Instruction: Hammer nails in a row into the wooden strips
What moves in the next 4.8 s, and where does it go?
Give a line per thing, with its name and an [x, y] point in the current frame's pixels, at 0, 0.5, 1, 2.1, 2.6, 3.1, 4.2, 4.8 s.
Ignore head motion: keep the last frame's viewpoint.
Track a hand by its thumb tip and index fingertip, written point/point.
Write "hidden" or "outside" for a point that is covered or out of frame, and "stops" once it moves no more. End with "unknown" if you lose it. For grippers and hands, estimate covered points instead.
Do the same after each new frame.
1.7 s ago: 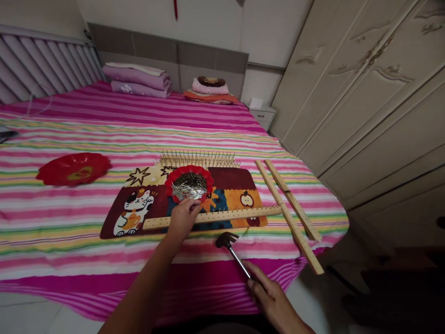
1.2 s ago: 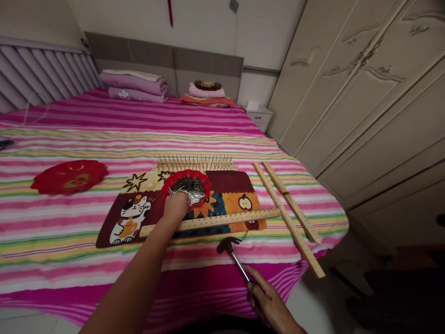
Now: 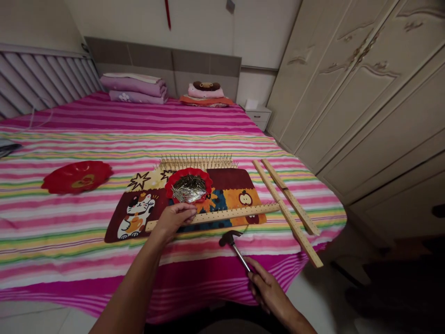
claw hammer: [238, 254] [239, 254] [239, 254] [239, 255] [238, 255] [239, 256] hidden [216, 216]
metal nail: [194, 212] [196, 212] hidden hidden hidden [195, 214] [204, 213] [204, 214]
left hand: [198, 211]/[196, 209] [195, 215]/[197, 213] [202, 210]/[207, 211] [202, 208]/[199, 210] unknown

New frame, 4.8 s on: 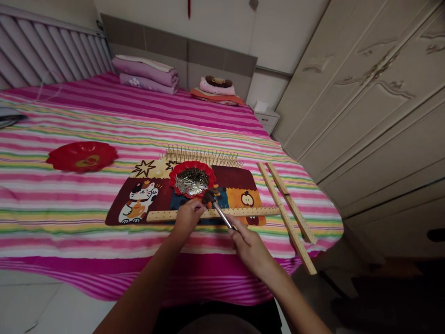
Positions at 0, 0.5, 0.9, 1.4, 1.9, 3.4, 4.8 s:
claw hammer: [220, 212] [232, 251] [234, 251] [234, 252] [234, 252] [230, 247] [233, 251]
metal nail: hidden hidden hidden [194, 185] [196, 205] hidden hidden
left hand: [204, 208]/[204, 212] [194, 199]/[197, 199] [193, 190]/[194, 192] [196, 187]/[195, 186] [198, 204]/[193, 204] [192, 201]/[194, 201] [189, 187]/[186, 188]
right hand: [232, 231]/[224, 217] [244, 270]/[236, 255] [244, 267]/[238, 256] [244, 267]/[238, 256] [244, 268]/[238, 257] [241, 266]/[233, 254] [242, 267]/[237, 257]

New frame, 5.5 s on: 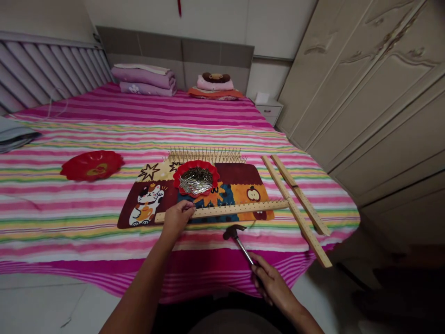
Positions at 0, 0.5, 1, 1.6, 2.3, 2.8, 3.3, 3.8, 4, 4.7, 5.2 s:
claw hammer: [242, 247] [227, 228] [218, 220] [240, 247] [239, 247] [240, 247] [232, 241] [201, 214] [210, 218] [238, 246] [239, 245]
metal nail: hidden hidden hidden hidden [184, 202] [188, 210] [189, 211] [188, 212] [189, 212] hidden hidden
left hand: [195, 208]/[194, 208] [195, 210]/[196, 212] [194, 211]/[196, 212] [197, 186]/[198, 189] [187, 200]/[184, 199] [188, 208]/[187, 209] [187, 212]/[188, 212] [186, 212]/[188, 214] [186, 212]/[189, 213] [190, 186]/[193, 187] [188, 177]/[189, 179]
right hand: [252, 264]/[246, 253] [238, 249]/[231, 235] [233, 241]/[224, 228] [251, 261]/[244, 252] [251, 262]/[244, 252] [250, 263]/[244, 253] [244, 259]/[237, 246] [216, 232]/[208, 218] [226, 238]/[217, 224] [251, 259]/[245, 250] [251, 258]/[244, 250]

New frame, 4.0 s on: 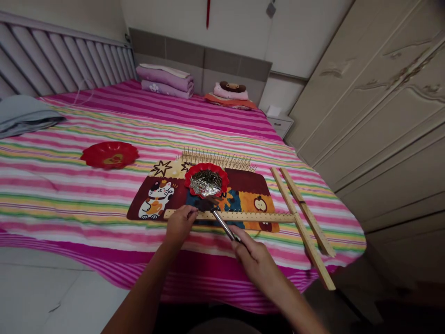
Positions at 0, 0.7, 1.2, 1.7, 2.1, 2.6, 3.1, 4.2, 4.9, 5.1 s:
claw hammer: [220, 221] [242, 254] [242, 253] [242, 254] [242, 253] [235, 250] [207, 213] [239, 252] stops
metal nail: hidden hidden [203, 179] [187, 205] [189, 209] [191, 210] [191, 212] hidden hidden hidden
metal nail: hidden hidden hidden hidden hidden hidden hidden hidden [189, 191] [183, 206]
left hand: [195, 212]/[197, 214] [201, 187]/[202, 188] [201, 178]/[201, 180] [188, 200]/[186, 201] [189, 205]/[188, 205] [190, 209]/[190, 208] [190, 211]/[190, 213] [200, 189]/[201, 190] [188, 192]/[189, 190] [183, 208]/[183, 202]
right hand: [235, 243]/[226, 228] [255, 269]/[247, 259] [254, 269]/[247, 259] [254, 270]/[247, 259] [254, 270]/[248, 260] [247, 269]/[238, 256] [219, 229]/[211, 218] [250, 268]/[243, 258] stops

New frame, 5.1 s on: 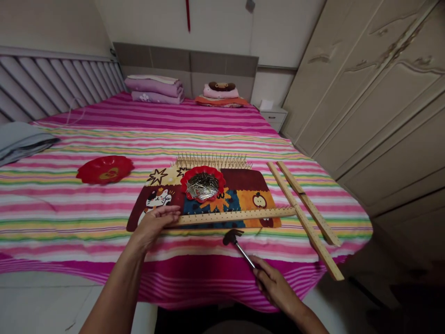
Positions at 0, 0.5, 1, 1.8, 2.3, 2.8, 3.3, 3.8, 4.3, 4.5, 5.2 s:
claw hammer: [242, 251] [242, 252] [241, 251] [195, 218] [245, 257] stops
metal nail: hidden hidden hidden hidden hidden hidden hidden hidden hidden [159, 218] [173, 217]
left hand: [179, 214]/[179, 208] [182, 213]/[181, 212] [183, 214]/[183, 215] [182, 217]/[184, 220] [179, 200]/[181, 198] [192, 189]/[192, 191] [189, 189]/[190, 191] [194, 189]/[193, 193] unknown
right hand: [253, 267]/[246, 256] [253, 268]/[246, 256] [253, 269]/[246, 258] [211, 235]/[201, 224] [257, 274]/[248, 262] [259, 270]/[250, 261] stops

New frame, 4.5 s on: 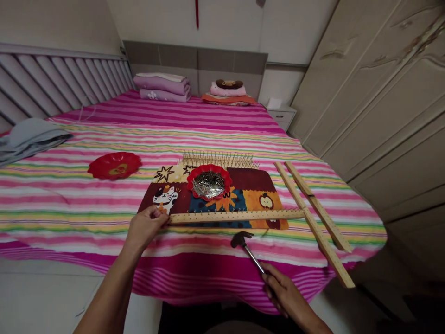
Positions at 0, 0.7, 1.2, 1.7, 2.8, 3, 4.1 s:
claw hammer: [250, 254] [251, 255] [250, 255] [218, 228] [234, 262] [238, 263] [256, 258]
wooden strip with rows of holes: [236, 216] [236, 216] [236, 216] [236, 216] [231, 215] [235, 215] [249, 215]
metal nail: [167, 214] [180, 214] [183, 215] [185, 214] hidden hidden hidden
left hand: [168, 215]/[160, 221] [178, 213]/[173, 214] [183, 213]/[182, 212] [183, 214]/[184, 215] [177, 219]/[173, 214] [184, 216]/[179, 212] [202, 188]/[201, 189]
right hand: [263, 271]/[256, 263] [263, 271]/[256, 263] [263, 272]/[256, 265] [231, 251]/[223, 241] [250, 289]/[238, 274] [254, 290]/[241, 277] [270, 278]/[260, 268]

